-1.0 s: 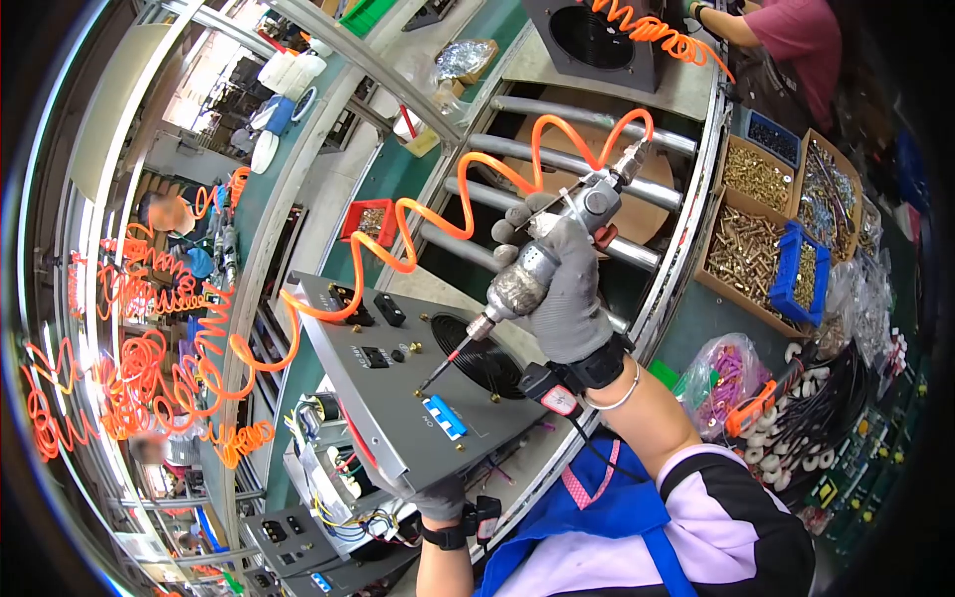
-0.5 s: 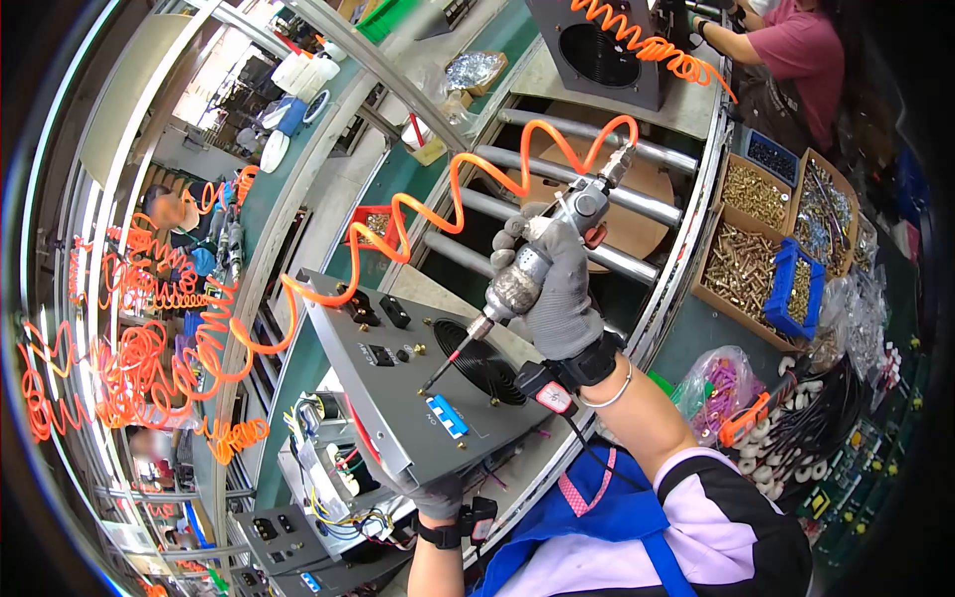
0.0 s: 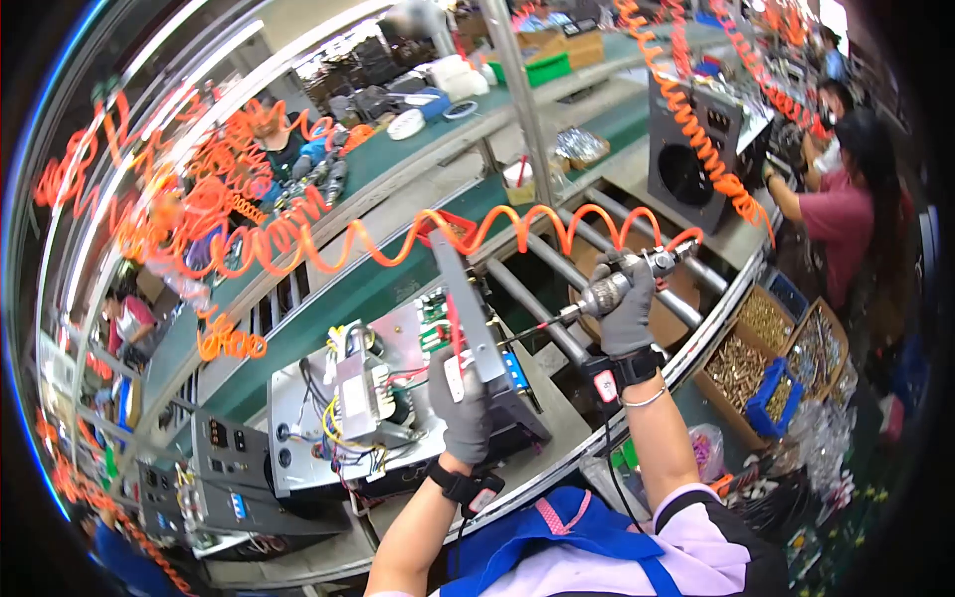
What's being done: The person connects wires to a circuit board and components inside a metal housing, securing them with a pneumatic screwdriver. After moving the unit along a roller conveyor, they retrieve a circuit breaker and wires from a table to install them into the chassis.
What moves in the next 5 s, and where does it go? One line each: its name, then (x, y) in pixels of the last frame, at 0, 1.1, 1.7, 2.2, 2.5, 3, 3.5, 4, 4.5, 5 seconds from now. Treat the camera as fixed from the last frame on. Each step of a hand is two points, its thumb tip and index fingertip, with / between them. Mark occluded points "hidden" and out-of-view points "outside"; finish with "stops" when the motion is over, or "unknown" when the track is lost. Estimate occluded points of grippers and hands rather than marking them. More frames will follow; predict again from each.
pneumatic screwdriver: (615, 287) (687, 349) (714, 461) (714, 431) (713, 429) hidden hidden hidden hidden hidden
metal chassis with transformer and circuit board: (395, 396) (416, 398) (416, 398) (402, 391) (409, 393) (367, 417) (353, 423) (353, 423) (356, 374) (342, 409)
multicolored wire bundle with black sleeve: hidden (306, 441) (306, 441) (306, 441) (307, 453) (298, 479) (272, 472) (296, 496) stops
black cable with white connectors: hidden (315, 385) (315, 385) (315, 385) (315, 385) (315, 385) (297, 400) (265, 402) (262, 383) (258, 381)
left hand: (470, 365)/(458, 349) (417, 518)/(414, 513) (437, 517)/(431, 510) (327, 454)/(291, 432) (327, 455)/(318, 447) (316, 542)/(311, 537) (252, 521)/(244, 510) (265, 417)/(258, 401) (245, 405)/(251, 394) (240, 397)/(239, 389)
right hand: (631, 257)/(619, 258) (679, 374)/(684, 370) (711, 482)/(724, 458) (715, 463)/(730, 420) (716, 466)/(718, 421) (237, 442)/(240, 425) (274, 399)/(282, 396) (257, 409)/(262, 417) (255, 469)/(263, 459) (247, 336)/(271, 331)

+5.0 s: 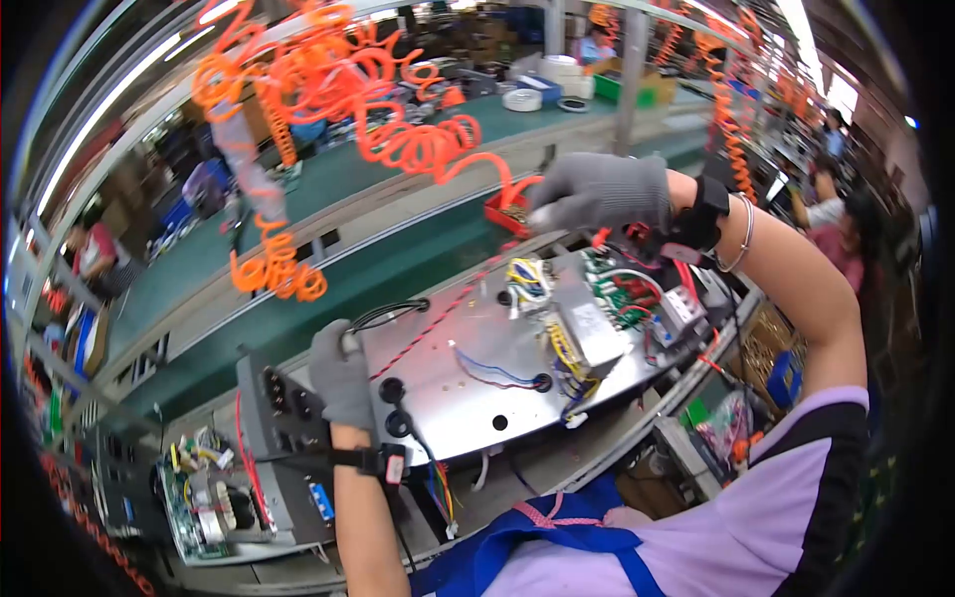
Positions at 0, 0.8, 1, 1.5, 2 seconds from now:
metal chassis with transformer and circuit board: (522, 351) (520, 367) (523, 369) (518, 377) (525, 351)
black cable with white connectors: (382, 315) (401, 324) (408, 315) stops
red and black twisted wire: (436, 321) (460, 337) (461, 335) (463, 332) (464, 329)
thin blue and red wires: (494, 375) (494, 375) (506, 377) (483, 394) (603, 422)
left hand: (347, 337)/(346, 325) (419, 354)/(386, 324) stops
right hand: (540, 224)/(546, 230) (424, 309)/(417, 304) (472, 376)/(461, 362) (455, 387)/(432, 364) (667, 443)/(654, 440)

